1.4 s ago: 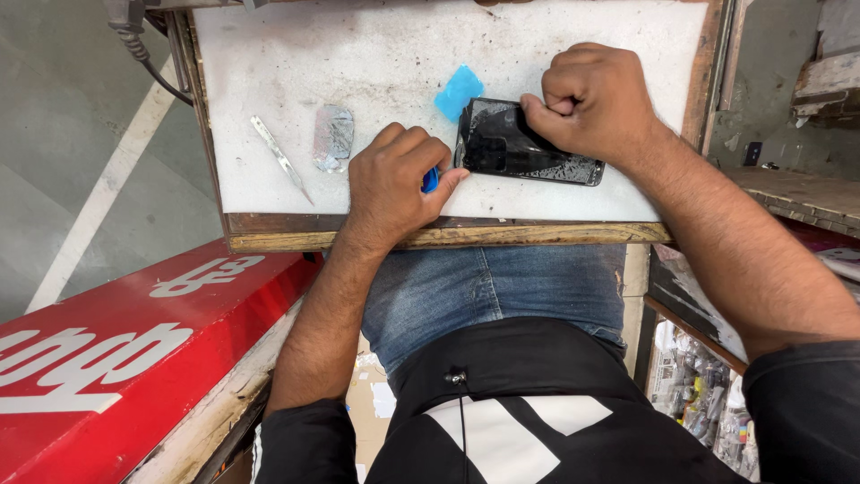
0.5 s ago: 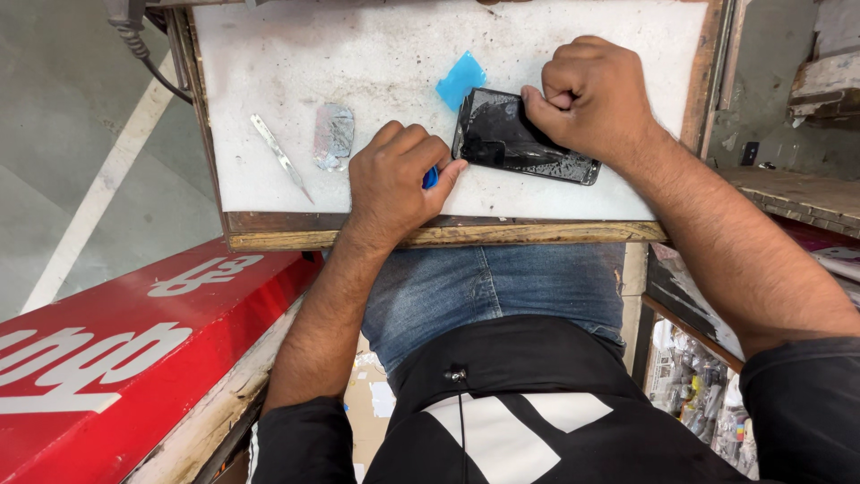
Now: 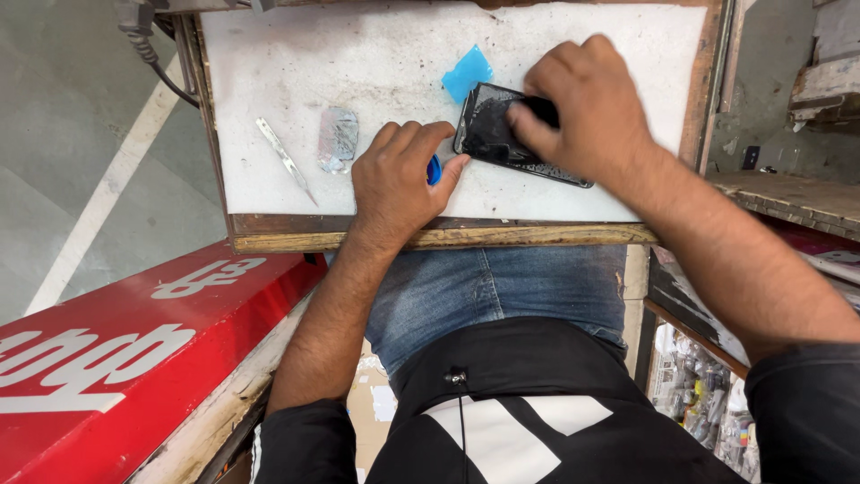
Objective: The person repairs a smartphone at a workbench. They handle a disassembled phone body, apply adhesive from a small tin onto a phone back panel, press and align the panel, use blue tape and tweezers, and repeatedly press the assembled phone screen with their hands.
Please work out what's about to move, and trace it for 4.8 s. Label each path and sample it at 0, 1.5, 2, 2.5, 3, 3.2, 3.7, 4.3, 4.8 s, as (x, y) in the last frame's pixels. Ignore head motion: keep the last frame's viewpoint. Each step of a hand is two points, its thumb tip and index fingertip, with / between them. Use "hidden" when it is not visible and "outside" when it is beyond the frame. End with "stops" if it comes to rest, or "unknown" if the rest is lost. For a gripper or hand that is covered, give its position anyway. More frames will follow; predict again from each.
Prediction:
black smartphone with cracked screen: (527, 136) (528, 137) (540, 135) (536, 134) (537, 135) (545, 130) (536, 133) (540, 132) (528, 129)
round blue spool with yellow label: (430, 169) (356, 177) (356, 177) (356, 177) (356, 177) (356, 177) (356, 177) (399, 146) (435, 120)
left hand: (469, 162)/(448, 129) (465, 189)/(450, 113) (503, 176)/(500, 81) (504, 174)/(501, 79) (502, 176)/(499, 83) (506, 172)/(503, 77) (505, 174)/(501, 77) (502, 174)/(496, 78) (459, 160)/(455, 90)
right hand: (517, 116)/(541, 97) (517, 98)/(555, 89) (540, 77)/(580, 94) (559, 79)/(618, 106) (568, 57)/(592, 84) (564, 34)/(563, 58) (557, 85)/(606, 105) (658, 136)/(703, 155) (539, 174)/(568, 108)

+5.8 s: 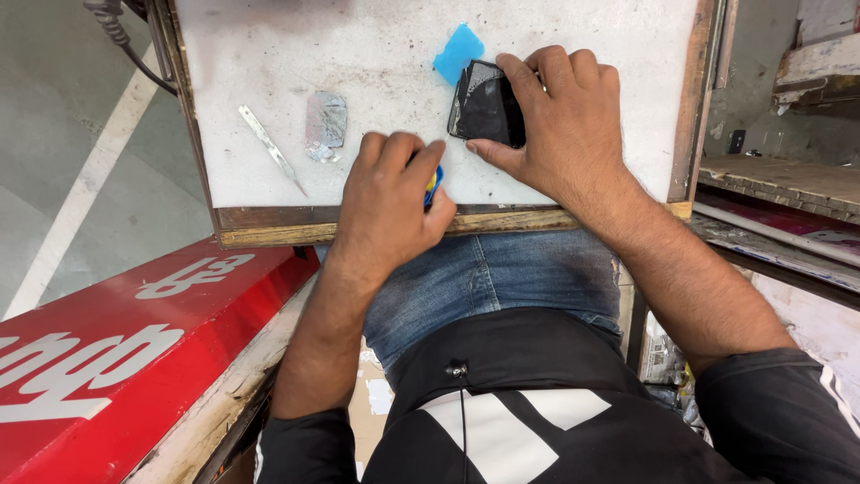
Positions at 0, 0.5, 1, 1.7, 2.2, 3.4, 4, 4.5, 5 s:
black smartphone with cracked screen: (513, 109) (511, 109) (518, 110) (532, 116) (532, 116) (475, 150) (386, 175) hidden hidden
round blue spool with yellow label: (430, 186) (420, 241) (365, 198) (369, 189) (374, 173) (430, 196) hidden hidden hidden
thin blue plastic pry card: (458, 54) (457, 55) (460, 57) (461, 58) (461, 58) (473, 34) (351, 29) hidden hidden
left hand: (439, 190)/(437, 142) (435, 248)/(438, 204) (385, 196)/(372, 152) (401, 175)/(375, 141) (395, 160)/(383, 129) (439, 148)/(438, 109) (332, 150)/(358, 109) unknown
right hand: (473, 151)/(508, 57) (475, 152)/(511, 64) (484, 156)/(506, 66) (653, 14)/(642, 40) (641, 48)/(641, 59) (484, 144)/(480, 160) (410, 191)/(404, 174) (390, 195)/(390, 196) (390, 200)/(390, 202)

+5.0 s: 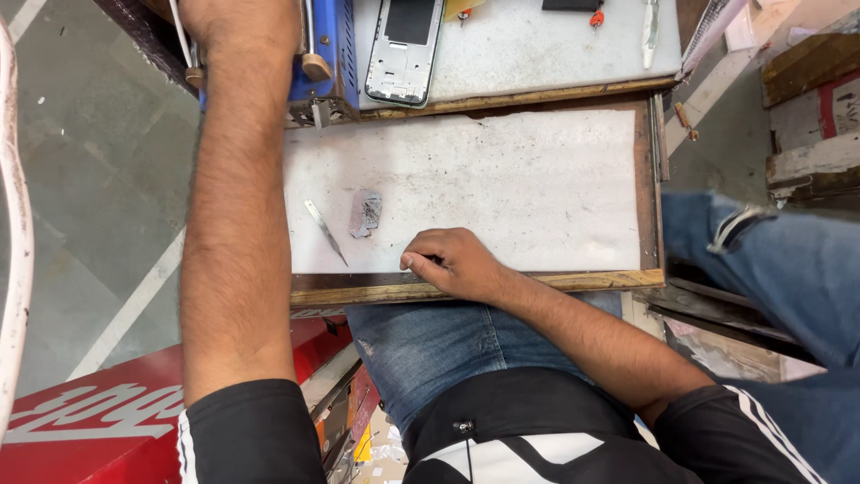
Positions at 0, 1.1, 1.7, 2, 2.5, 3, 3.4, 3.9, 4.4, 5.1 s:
right hand: (406, 260)/(407, 264) (710, 158)/(716, 140) (524, 223)/(519, 211) (526, 220)/(526, 191) (782, 183)/(783, 192) (513, 249)/(532, 257) (515, 232)/(530, 249) (516, 233)/(522, 244) stops

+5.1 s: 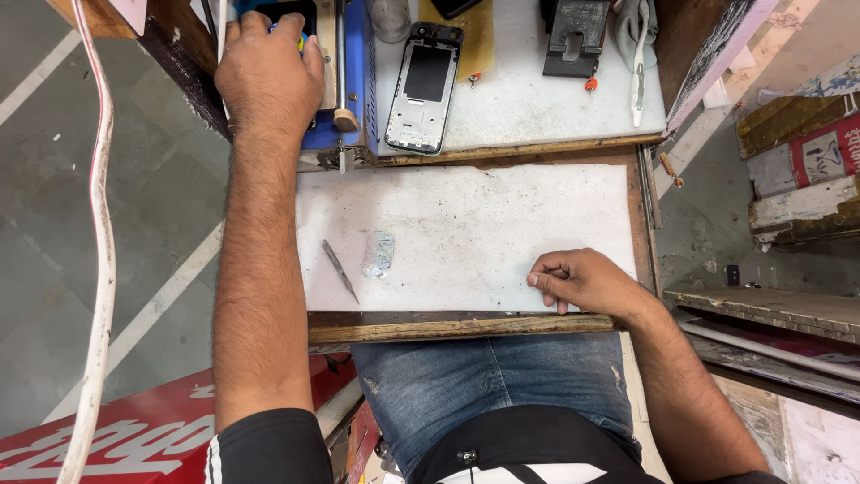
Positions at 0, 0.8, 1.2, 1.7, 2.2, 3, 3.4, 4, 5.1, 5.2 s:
black smartphone with cracked screen: (293, 16) (309, 95) (309, 95) (309, 95) (309, 95) (309, 95) (309, 95) hidden (289, 17) (289, 15)
round blue spool with yellow label: (297, 43) (292, 60) (292, 60) (292, 60) (292, 60) (292, 60) (287, 50) (282, 38) (289, 36) (289, 36)
small worn silver metal shim: (379, 254) (379, 254) (384, 248) (394, 261) (357, 219) stops
slim steel tweezers: (341, 272) (341, 272) (341, 272) (341, 272) (362, 286) (341, 260) (332, 250) stops
left hand: (315, 45)/(293, 20) (325, 111)/(303, 70) (394, 257)/(363, 228) (405, 280)/(379, 249) (361, 272)/(342, 273) (370, 240)/(348, 223) (315, 114)/(297, 83) (317, 52)/(298, 28) stops
right hand: (532, 281)/(534, 289) (535, 278)/(538, 287) (535, 277)/(538, 287) (561, 264)/(568, 280) (571, 265)/(577, 280) (572, 263)/(577, 279) (575, 265)/(575, 276) (574, 263)/(572, 271) (572, 260)/(575, 277) (572, 261)/(575, 278)

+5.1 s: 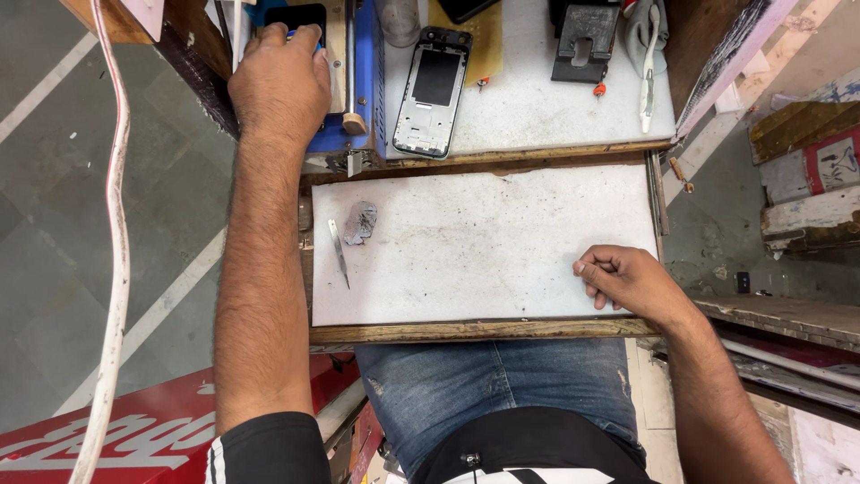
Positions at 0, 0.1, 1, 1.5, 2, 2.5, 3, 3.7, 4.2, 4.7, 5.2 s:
black smartphone with cracked screen: (298, 23) (299, 21) (305, 26) hidden hidden hidden hidden (298, 21) (294, 15) (294, 15) (294, 1)
round blue spool with yellow label: (298, 40) (299, 40) (297, 37) (295, 36) (294, 34) hidden hidden (296, 39) (293, 32) (297, 30) (299, 21)
thin blue plastic pry card: hidden hidden hidden hidden hidden hidden hidden (270, 5) outside outside outside
left hand: (321, 57)/(309, 30) (322, 56)/(309, 28) (322, 55)/(311, 26) (321, 53)/(310, 27) (318, 53)/(309, 25) (317, 56)/(308, 32) (320, 55)/(309, 38) (321, 54)/(311, 26) (321, 54)/(312, 25) (324, 50)/(316, 21) (327, 41)/(319, 13)
right hand: (578, 266)/(581, 283) (578, 266)/(582, 283) (576, 267)/(578, 281) (577, 272)/(574, 281) (579, 274)/(574, 279) (582, 277)/(577, 282) (582, 277)/(577, 281) (581, 276)/(575, 281) (578, 270)/(572, 279) (579, 265)/(577, 275) (580, 252)/(578, 265)

